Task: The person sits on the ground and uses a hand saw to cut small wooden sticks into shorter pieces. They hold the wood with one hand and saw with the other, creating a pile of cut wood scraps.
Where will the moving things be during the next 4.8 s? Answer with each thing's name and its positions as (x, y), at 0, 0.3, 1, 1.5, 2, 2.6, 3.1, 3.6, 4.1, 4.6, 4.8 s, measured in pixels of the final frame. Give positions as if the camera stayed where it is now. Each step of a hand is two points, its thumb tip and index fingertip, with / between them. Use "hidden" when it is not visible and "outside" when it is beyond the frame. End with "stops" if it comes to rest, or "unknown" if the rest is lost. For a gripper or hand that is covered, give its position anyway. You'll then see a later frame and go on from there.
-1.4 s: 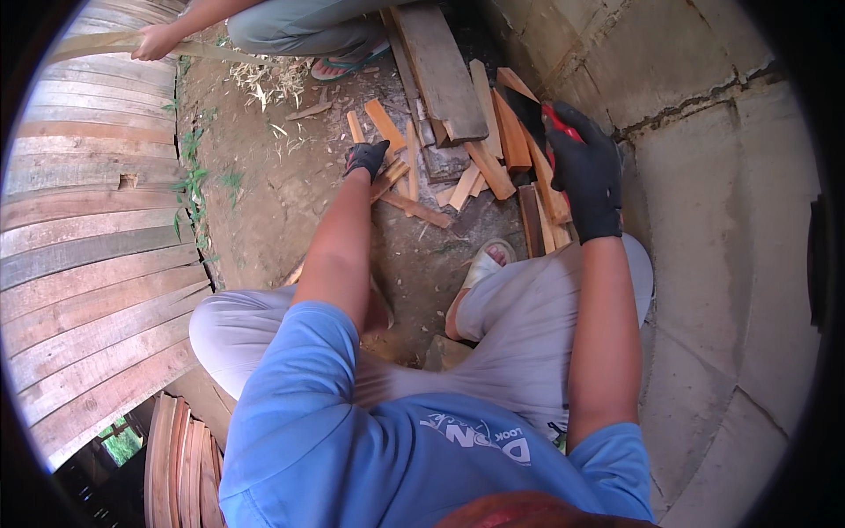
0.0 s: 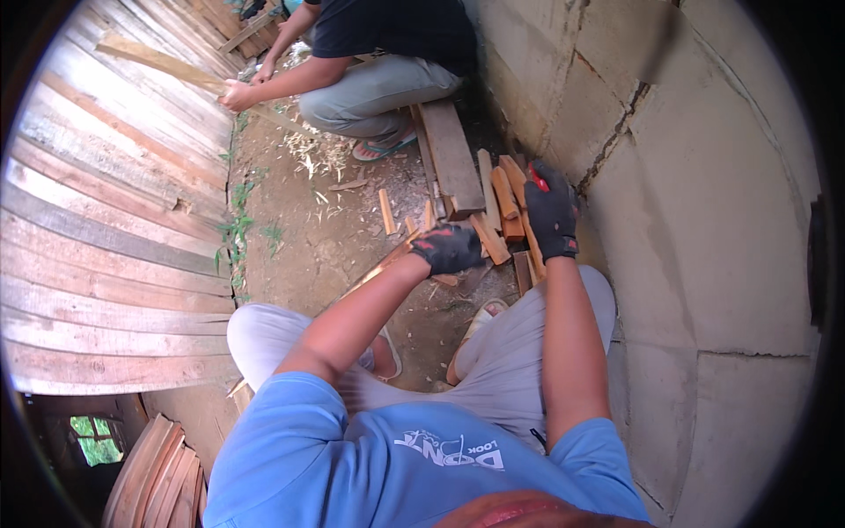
hand saw with red handle: (531, 172) (508, 173) hidden hidden (499, 187) (488, 184) (499, 179) (504, 172) (502, 176) (490, 245) (467, 300)
long pointed wooden stick: (359, 281) (359, 281) (359, 281) (359, 281) (359, 281) (341, 312) (340, 297) (367, 273) (373, 269) (383, 260) (390, 265)
left hand: (476, 265)/(470, 255) (417, 411)/(418, 388) (442, 382)/(442, 371) (453, 384)/(452, 376) (434, 365)/(430, 357) (375, 276)/(371, 273) (367, 268)/(365, 261) (419, 235)/(411, 214) (367, 301)/(361, 292) (398, 267)/(384, 252) (411, 264)/(402, 247)
right hand: (528, 184)/(533, 166) (512, 177)/(514, 164) (510, 174)/(513, 160) (511, 186)/(511, 174) (502, 189)/(512, 177) (502, 197)/(505, 181) (507, 190)/(511, 175) (510, 181)/(515, 168) (506, 181)/(511, 165) (509, 298)/(515, 265) (489, 352)/(493, 322)

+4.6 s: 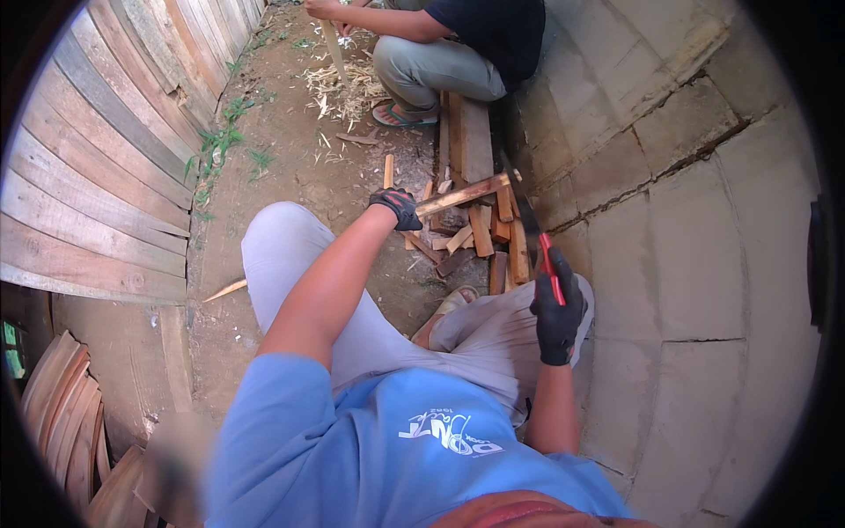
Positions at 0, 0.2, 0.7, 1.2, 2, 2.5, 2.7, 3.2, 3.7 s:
hand saw with red handle: (540, 232) (508, 268) (493, 271) (485, 279) (494, 251) (474, 220) (463, 191) (468, 205) (478, 222)
left hand: (419, 228)/(404, 211) (426, 231)/(417, 213) (419, 223)/(415, 211) (430, 218)/(425, 210) stops
right hand: (543, 276)/(551, 254) (516, 316)/(524, 292) (498, 334)/(520, 296) (486, 329)/(498, 299) (514, 291)/(519, 270) (489, 251)/(492, 233) (477, 214)/(480, 200) (480, 232)/(485, 215) (491, 253)/(498, 237)

